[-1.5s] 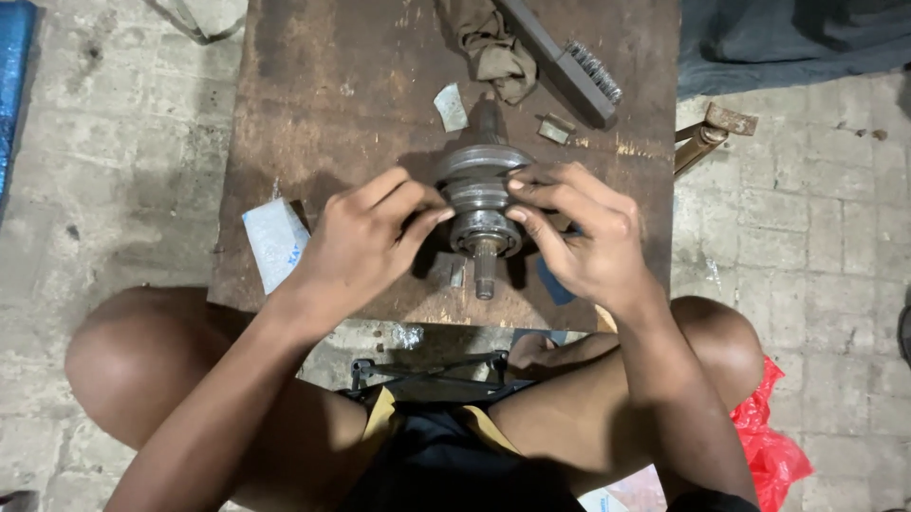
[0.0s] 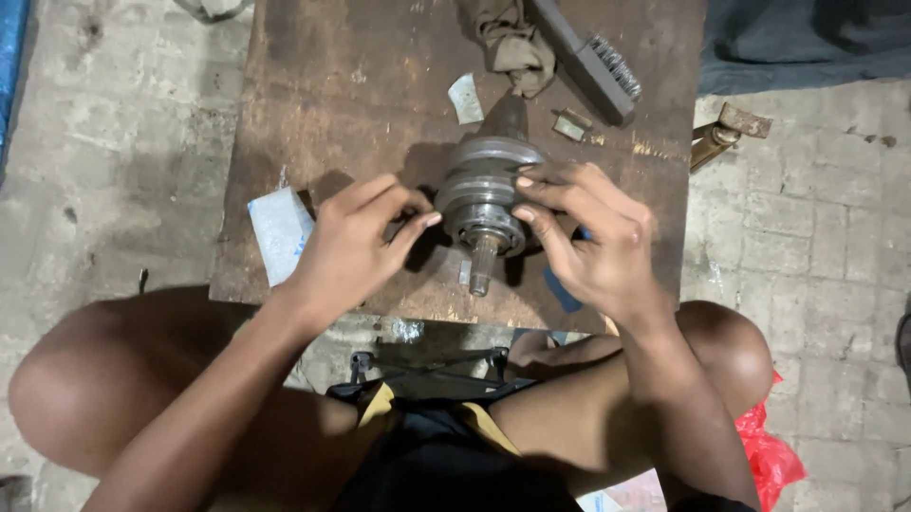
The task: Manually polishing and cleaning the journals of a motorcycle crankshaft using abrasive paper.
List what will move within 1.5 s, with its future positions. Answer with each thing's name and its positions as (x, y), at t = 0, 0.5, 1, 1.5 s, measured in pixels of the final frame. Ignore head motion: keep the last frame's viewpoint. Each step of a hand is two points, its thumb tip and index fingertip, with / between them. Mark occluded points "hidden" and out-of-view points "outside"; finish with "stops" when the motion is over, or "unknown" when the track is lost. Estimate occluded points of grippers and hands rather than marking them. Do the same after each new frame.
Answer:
left hand: (430, 214)/(423, 207) (442, 199)/(434, 199) (457, 194)/(449, 192) (450, 199)/(453, 202)

